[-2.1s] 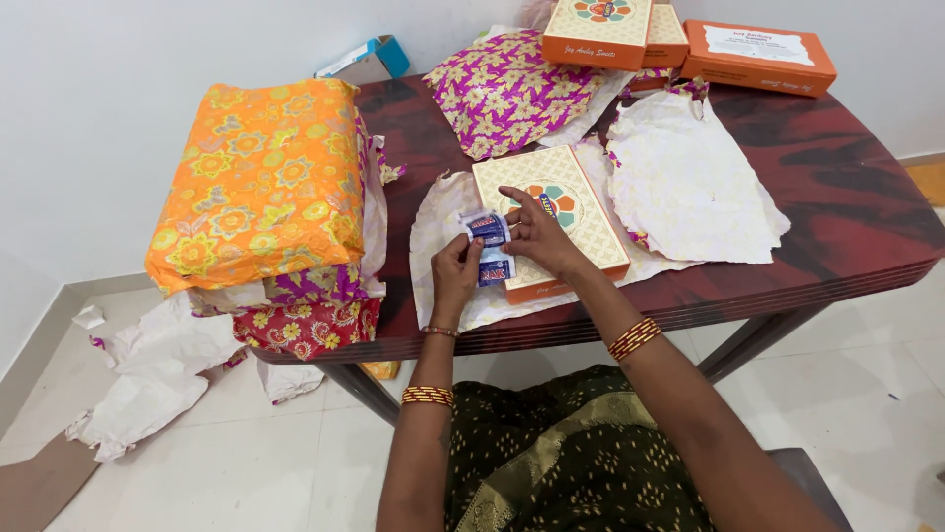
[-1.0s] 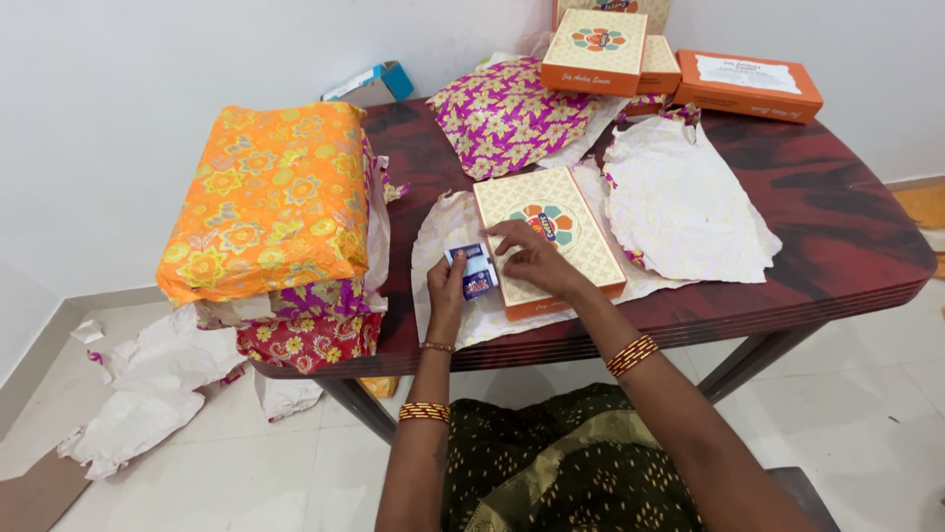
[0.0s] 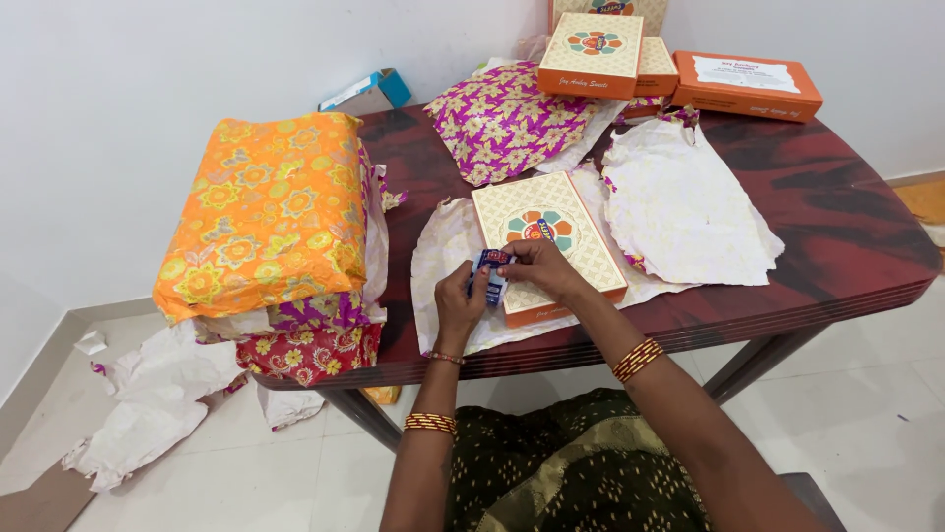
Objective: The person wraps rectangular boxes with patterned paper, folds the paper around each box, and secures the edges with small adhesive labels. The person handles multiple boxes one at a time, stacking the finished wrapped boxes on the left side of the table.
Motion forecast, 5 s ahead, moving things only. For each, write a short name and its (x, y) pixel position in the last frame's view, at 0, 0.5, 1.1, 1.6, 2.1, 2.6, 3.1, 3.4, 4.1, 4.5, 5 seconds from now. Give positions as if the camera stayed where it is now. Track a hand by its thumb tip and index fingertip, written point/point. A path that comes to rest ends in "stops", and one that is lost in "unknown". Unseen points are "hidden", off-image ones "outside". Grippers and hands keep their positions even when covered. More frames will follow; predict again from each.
small blue label packet: (492, 276) (491, 276) (493, 276) (502, 255) (748, 206) (788, 240) stops
left hand: (485, 266)/(476, 279) (484, 265)/(475, 280) (486, 266)/(477, 282) (478, 264)/(473, 262) (495, 278)/(484, 263) (467, 265)/(481, 250) (461, 261)/(483, 253) (461, 257)/(485, 257) (474, 260)/(483, 260) (473, 259)/(485, 261) (486, 262)/(483, 258)
right hand: (500, 273)/(496, 266) (503, 265)/(500, 260) (505, 264)/(502, 256) (530, 235)/(530, 230) (796, 194)/(799, 189) (638, 259)/(608, 244) (540, 293)/(497, 299) (523, 253)/(488, 252) (510, 212)/(486, 185) (571, 188)/(557, 169) (595, 203)/(574, 189)

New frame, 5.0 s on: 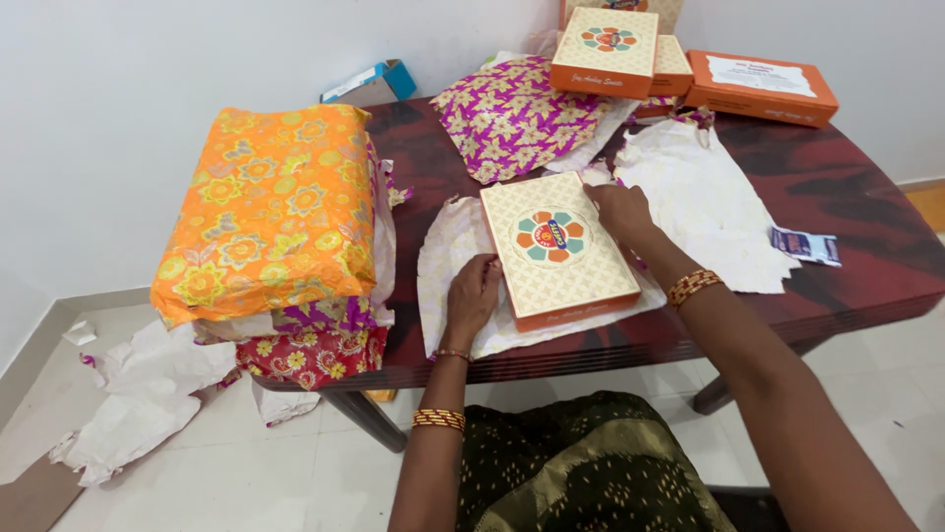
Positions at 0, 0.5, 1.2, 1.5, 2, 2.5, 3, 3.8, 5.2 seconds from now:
cream and orange sweet box: (558, 247) (566, 259) (567, 267) (565, 266) (568, 263) (573, 271) (581, 276) (615, 372) (615, 372)
torn purple floral wrapping sheet: (704, 204) (704, 204) (704, 204) (704, 204) (704, 204) (704, 204) (704, 204) (698, 208) (603, 222)
left hand: (499, 262)/(495, 258) (496, 265)/(494, 261) (506, 271)/(495, 262) (505, 273)/(494, 263) (509, 279)/(496, 249) (515, 286)/(497, 259) (513, 288)/(499, 262) (503, 277)/(498, 267) (517, 261)/(553, 260)
right hand: (608, 203)/(586, 189) (650, 278)/(623, 257) (570, 335)/(549, 305) (550, 339)/(521, 322) (605, 289)/(628, 247) (611, 289)/(631, 251) (611, 289)/(629, 251) (669, 286)/(695, 241) (701, 212)/(682, 164)

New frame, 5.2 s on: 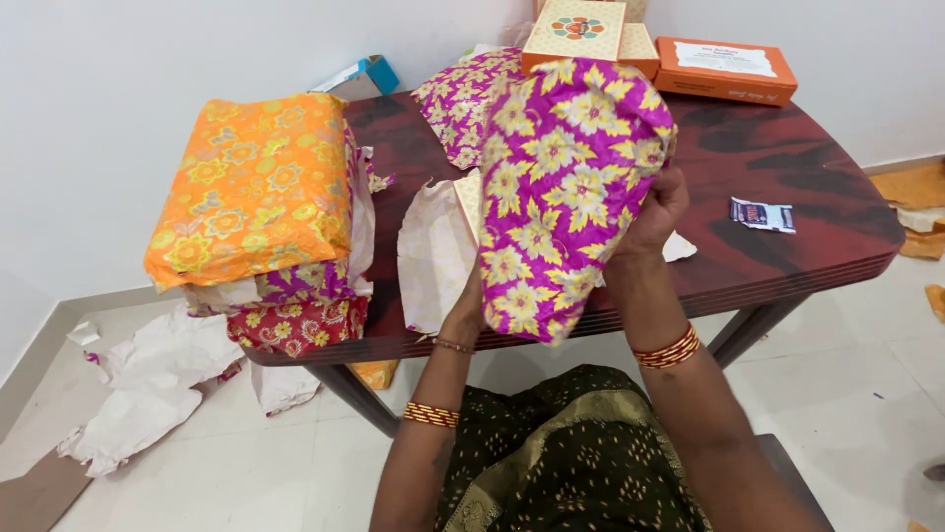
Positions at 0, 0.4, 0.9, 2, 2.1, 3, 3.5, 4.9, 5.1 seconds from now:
purple floral wrapping sheet with white back: (439, 251) (439, 251) (439, 251) (439, 251) (439, 251) (439, 251) (625, 191) (576, 181) (555, 208)
torn purple floral wrapping sheet: (569, 192) (522, 173) (554, 237) (528, 222) (529, 221) (524, 228) (533, 229) (510, 246) (493, 246)
left hand: (492, 234)/(528, 234) (422, 177)/(381, 143) (483, 237)/(436, 216) (473, 222)/(457, 199) (479, 221)/(465, 201) (551, 249)/(540, 217) (556, 252)/(544, 216) (579, 236)/(562, 205) (562, 247)/(550, 202)
right hand: (650, 174)/(630, 130) (641, 198)/(662, 171) (631, 246)/(678, 222) (504, 277)/(516, 239) (504, 277)/(518, 239) (581, 244)/(579, 235) (643, 192)/(638, 183) (576, 174)/(559, 156) (538, 204)/(538, 181)

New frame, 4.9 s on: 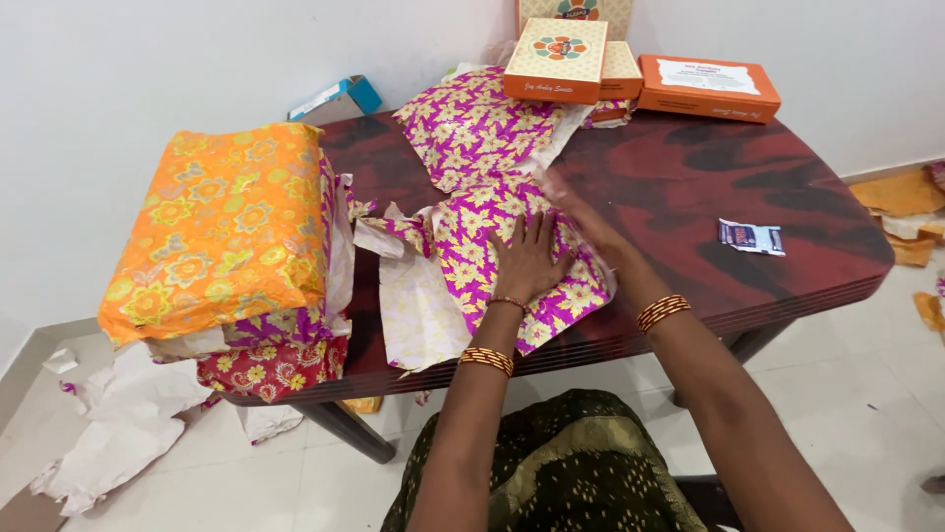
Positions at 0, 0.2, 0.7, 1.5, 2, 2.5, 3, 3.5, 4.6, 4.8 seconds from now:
purple floral wrapping sheet with white back: (554, 214) (536, 235) (526, 244) (478, 274) (502, 251) (500, 247) (497, 247) (481, 242) stops
torn purple floral wrapping sheet: (495, 266) (478, 265) (510, 293) (493, 289) (523, 305) (534, 315) (540, 316) (544, 319) stops
left hand: (565, 254)/(546, 222) (548, 264)/(535, 218) (534, 246)/(536, 235) (415, 266)/(402, 262) (477, 223)/(481, 219) (537, 251)/(517, 214) (544, 274)/(523, 229) (550, 269)/(520, 228) stops
right hand: (558, 193)/(542, 174) (522, 222)/(522, 198) (516, 218)/(516, 204) (501, 238)/(510, 206) (505, 241)/(510, 210) (522, 231)/(514, 211) (463, 250)/(445, 231) (458, 205)/(461, 190) (450, 196)/(450, 192) (448, 208)/(454, 196)

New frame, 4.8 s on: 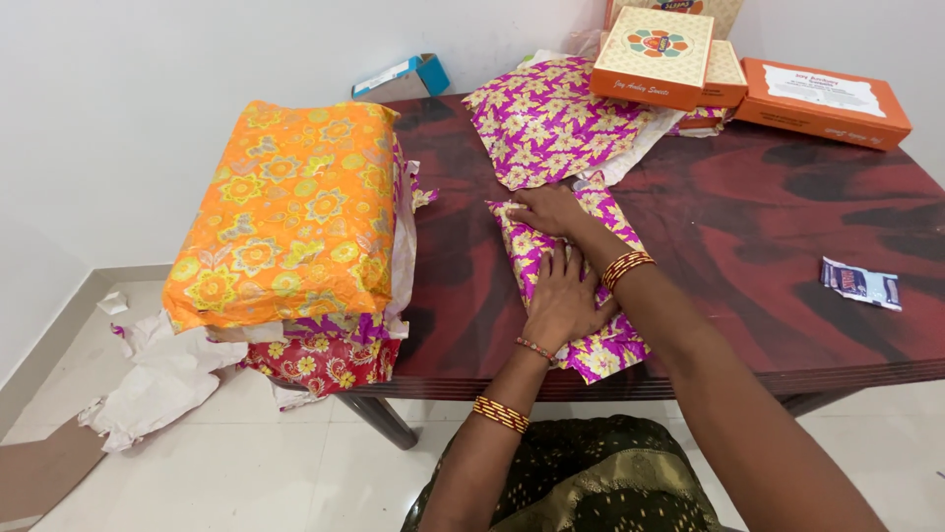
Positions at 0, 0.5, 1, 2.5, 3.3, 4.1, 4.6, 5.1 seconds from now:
cream and orange sweet box: hidden hidden hidden hidden (597, 291) (599, 291) (601, 308) (387, 230)
purple floral wrapping sheet with white back: (567, 273) (571, 275) (577, 272) (595, 311) (648, 319) (599, 291) (601, 309) (387, 230)
torn purple floral wrapping sheet: (605, 355) (604, 357) (609, 358) (628, 374) hidden hidden hidden hidden
left hand: (622, 300)/(594, 256) (623, 301)/(600, 254) (627, 308)/(605, 259) (605, 381)/(633, 366) (591, 330)/(603, 255) (497, 254)/(494, 235) (485, 272)/(484, 249) (277, 251)/(214, 213)
right hand: (511, 215)/(517, 203) (520, 216)/(543, 193) (533, 215)/(549, 182) (555, 232)/(569, 218) (642, 240)/(604, 256) (698, 269)/(667, 261) (713, 271)/(725, 229) (535, 99)/(518, 44)

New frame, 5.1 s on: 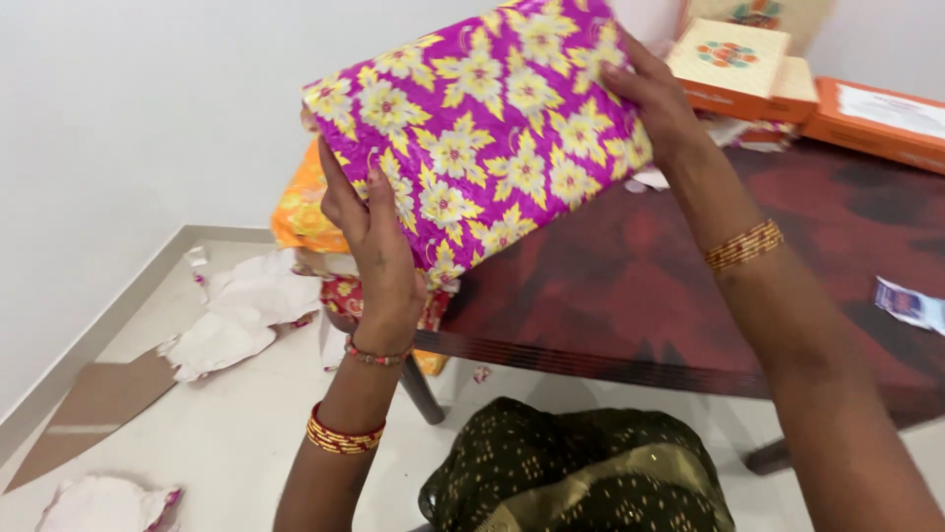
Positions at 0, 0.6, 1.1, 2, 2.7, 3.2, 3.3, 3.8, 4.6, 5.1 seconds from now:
cream and orange sweet box: (480, 133) (334, 91) (347, 119) (353, 126) stops
purple floral wrapping sheet with white back: (480, 133) (334, 76) (348, 106) (356, 109) stops
purple floral wrapping paper piece: (612, 111) (612, 111) (612, 111) (612, 111) (612, 111) (612, 111) (612, 111) (607, 112) (631, 175) (620, 176)
cream and orange sweet box: (723, 65) (723, 65) (723, 65) (723, 65) (723, 65) (723, 65) (723, 65) (723, 65) (734, 91) (731, 124)
cream and orange sweet box: (794, 89) (794, 89) (794, 89) (794, 89) (794, 89) (794, 89) (794, 89) (794, 89) (661, 94) (661, 104)
left hand: (372, 173)/(323, 139) (319, 220)/(282, 184) (319, 228)/(267, 174) (494, 312)/(492, 267) (600, 274)/(596, 240) (601, 256)/(593, 223) (602, 255)/(594, 223) (604, 252)/(595, 219) (595, 242)/(595, 203) (594, 240)/(590, 235)
right hand: (606, 71)/(596, 23) (386, 25)/(371, 28) (360, 51)/(351, 44) (520, 146)/(518, 138) (620, 276)/(614, 254) (624, 221)/(637, 186) (639, 186)/(673, 150) (637, 145)/(649, 131) (698, 228)/(712, 197) (744, 189)/(785, 177)

